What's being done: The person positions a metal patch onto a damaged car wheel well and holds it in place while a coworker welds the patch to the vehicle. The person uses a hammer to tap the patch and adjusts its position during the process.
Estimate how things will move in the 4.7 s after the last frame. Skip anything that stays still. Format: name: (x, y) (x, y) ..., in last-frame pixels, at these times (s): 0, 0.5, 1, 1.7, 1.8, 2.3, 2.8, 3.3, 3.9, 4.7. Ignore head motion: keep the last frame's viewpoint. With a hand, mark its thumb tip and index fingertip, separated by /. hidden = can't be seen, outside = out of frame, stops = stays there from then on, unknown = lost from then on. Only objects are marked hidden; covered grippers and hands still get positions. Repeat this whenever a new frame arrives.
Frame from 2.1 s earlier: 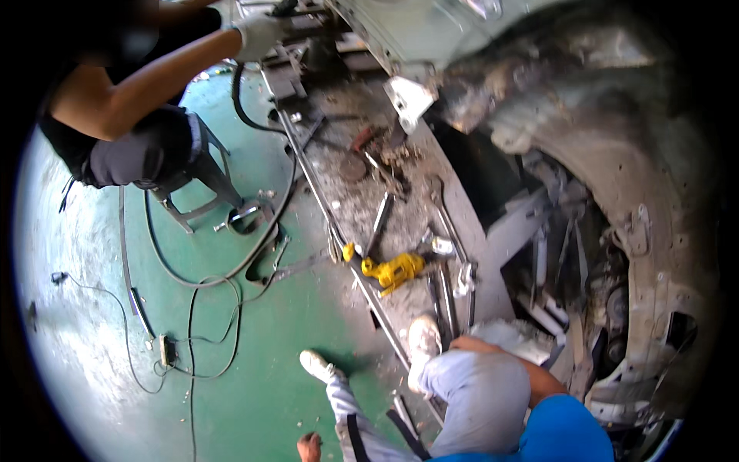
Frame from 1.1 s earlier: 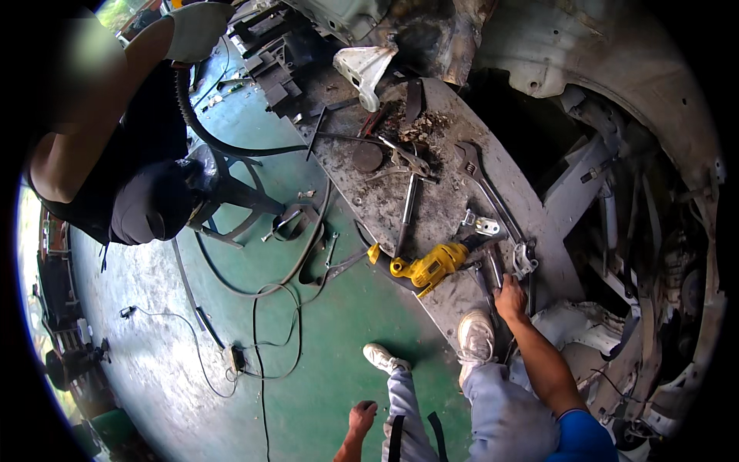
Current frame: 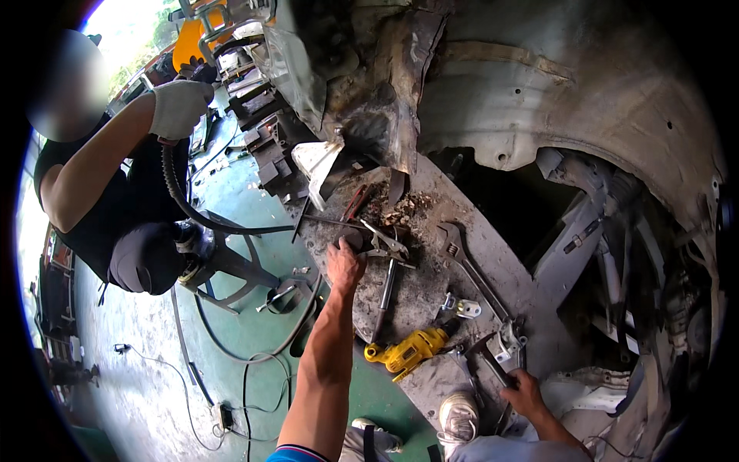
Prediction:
metal body hammer: (497, 368) (488, 357) (488, 348) (466, 214) (463, 208) (448, 194) (462, 202) (451, 199) (433, 193) (464, 191)
round metal dolly block: (351, 239) (345, 237) (316, 289) (380, 147) (387, 150) (407, 146) (366, 141) (378, 149) (397, 153) (395, 150)
left hand: (364, 258)/(342, 240) (362, 248)/(341, 233) (305, 273)/(304, 266) (363, 97)/(389, 113) (373, 97)/(399, 114) (387, 91)/(418, 131) (337, 96)/(371, 104) (358, 105)/(378, 109) (381, 105)/(400, 114) (382, 101)/(393, 112)
right hand: (502, 390)/(509, 378) (499, 379)/(505, 365) (495, 372)/(502, 358) (468, 238)/(461, 238) (466, 229)/(459, 228) (453, 213)/(443, 198) (467, 220)/(454, 211) (458, 214)/(445, 206) (441, 209)/(429, 188) (471, 196)/(458, 186)

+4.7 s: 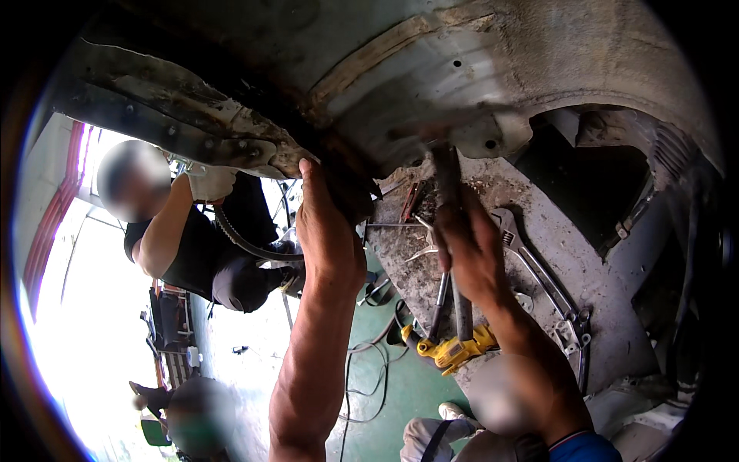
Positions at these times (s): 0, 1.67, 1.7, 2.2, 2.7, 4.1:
metal body hammer: (449, 199) (535, 183) (538, 187) (543, 184) (529, 189) (501, 178)
right hand: (443, 210)/(436, 197) (510, 182)/(504, 182) (489, 190)/(487, 188) (481, 194)/(486, 194) (467, 199)/(475, 202) (453, 190)/(462, 196)

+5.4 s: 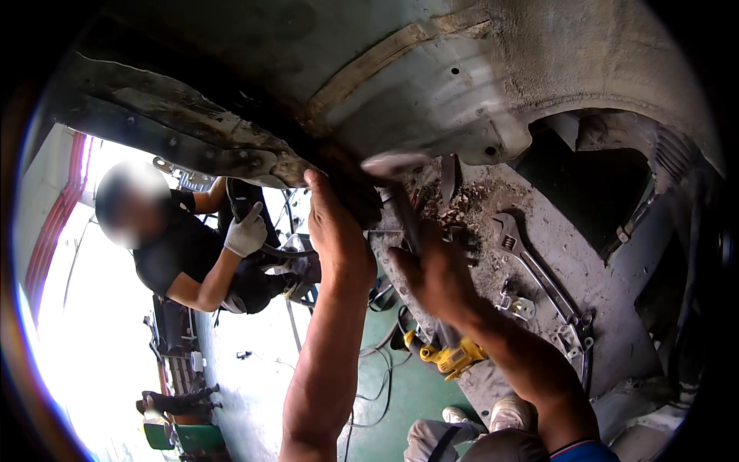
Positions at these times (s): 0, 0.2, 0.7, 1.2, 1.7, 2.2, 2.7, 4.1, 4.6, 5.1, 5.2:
metal body hammer: (408, 225) (451, 244) (428, 292) (512, 337) (519, 373) stops
round metal dolly block: (357, 199) (354, 211) (398, 274) (427, 283) (422, 296) stops
small metal patch: hidden hidden hidden hidden hidden hidden (438, 240) (408, 360) (413, 359) (427, 311) (421, 270)
left hand: (308, 173)/(345, 167) (310, 186)/(348, 185) (372, 245)/(403, 245) (440, 273)/(423, 276) (406, 328)/(399, 317) outside (390, 435)/(394, 433) (408, 367)/(408, 351) (408, 368)/(406, 355) (403, 390)/(404, 382) (400, 406)/(398, 398)
right hand: (402, 243)/(422, 236) (422, 271)/(435, 262) (422, 311)/(437, 304) (513, 357)/(522, 341) (516, 308)/(523, 297) (446, 201)/(440, 193) (438, 241)/(440, 235) (425, 365)/(410, 364) (417, 361)/(417, 354) (430, 310)/(431, 304) (426, 270)/(427, 263)

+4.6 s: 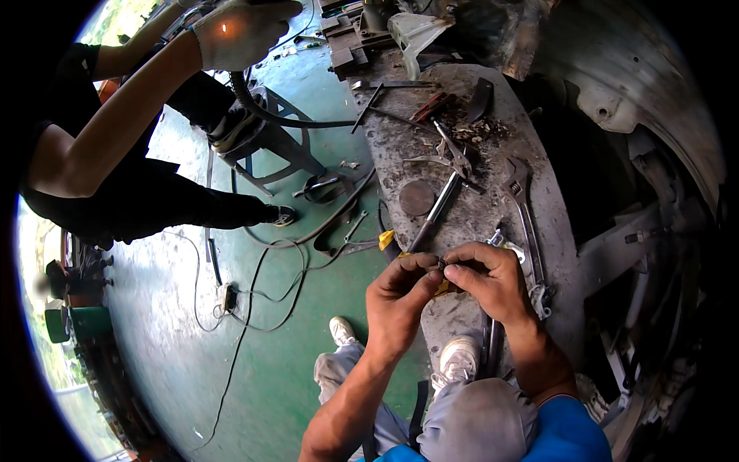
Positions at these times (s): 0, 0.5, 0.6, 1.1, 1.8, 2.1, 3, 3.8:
small metal patch: (442, 267) (497, 211) (521, 164) (553, 40) (555, 32) (556, 32) (557, 30) (562, 33)
left hand: (434, 277)/(431, 259) (362, 303)/(361, 293) (342, 321)/(338, 311) (341, 353)/(335, 346) (342, 346)/(338, 342) stops
right hand: (450, 270)/(447, 261) (506, 212)/(502, 206) (532, 167)/(529, 161) (559, 38)/(560, 39) (559, 37)/(563, 37) (558, 40)/(564, 40) (559, 39)/(562, 38) (564, 39)/(569, 36)

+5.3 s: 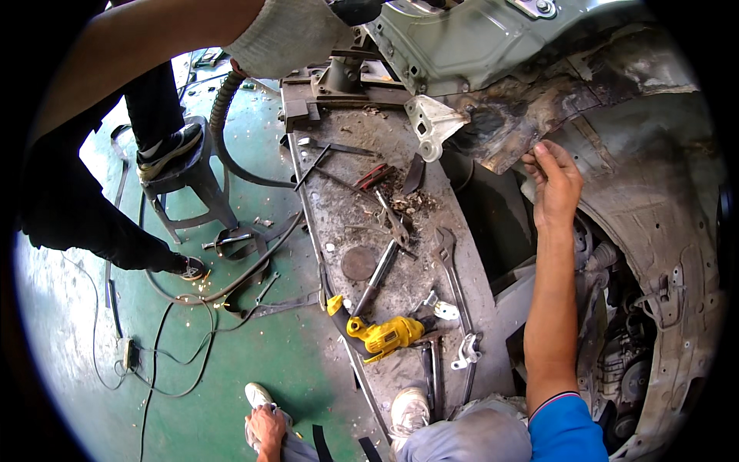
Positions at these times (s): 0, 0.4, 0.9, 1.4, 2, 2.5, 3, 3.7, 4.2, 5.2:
small metal patch: (536, 141) (535, 140) (537, 141) (551, 133) (550, 123) (542, 127) (545, 130) (543, 132) (540, 133) (534, 135)
left hand: (278, 412)/(272, 409) (279, 411)/(272, 409) (279, 411)/(272, 409) (280, 412)/(274, 409) (266, 436)/(263, 432) outside outside outside outside outside
right hand: (539, 146)/(538, 141) (538, 146)/(538, 142) (538, 146)/(537, 142) (552, 134)/(538, 142) (548, 127)/(534, 143) (543, 132)/(532, 148) (541, 134)/(531, 152) (540, 132)/(530, 150) (539, 132)/(528, 145) (489, 432)/(498, 430)

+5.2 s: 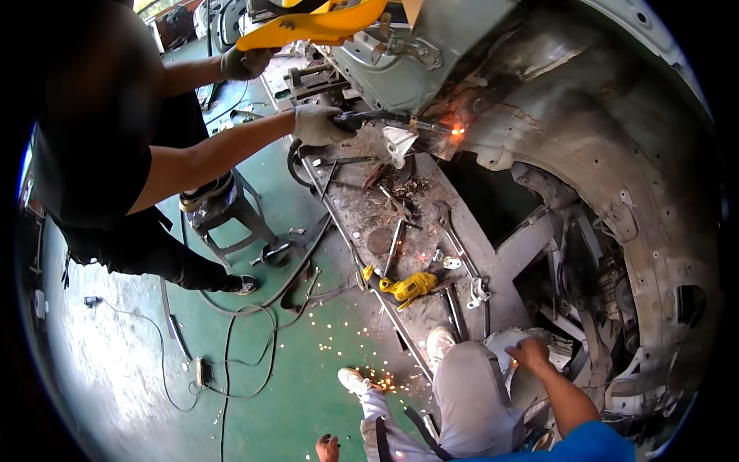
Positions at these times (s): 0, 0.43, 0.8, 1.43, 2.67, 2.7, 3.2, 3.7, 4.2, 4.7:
left hand: (332, 438)/(328, 435) (327, 422)/(324, 419) (347, 432)/(345, 431) (338, 425)/(338, 422) (316, 424)/(315, 422) (317, 423)/(317, 421) (321, 422)/(320, 420) (320, 421)/(320, 419) (325, 421)/(324, 418) (319, 420)/(317, 418)
right hand: (504, 355)/(514, 354) (499, 322)/(505, 326) (438, 411)/(443, 399) (421, 375)/(430, 364) (410, 360)/(411, 346) (410, 361)/(413, 346) (415, 354)/(415, 341) (417, 357)/(416, 343) (420, 360)/(415, 344) (413, 359)/(409, 342)

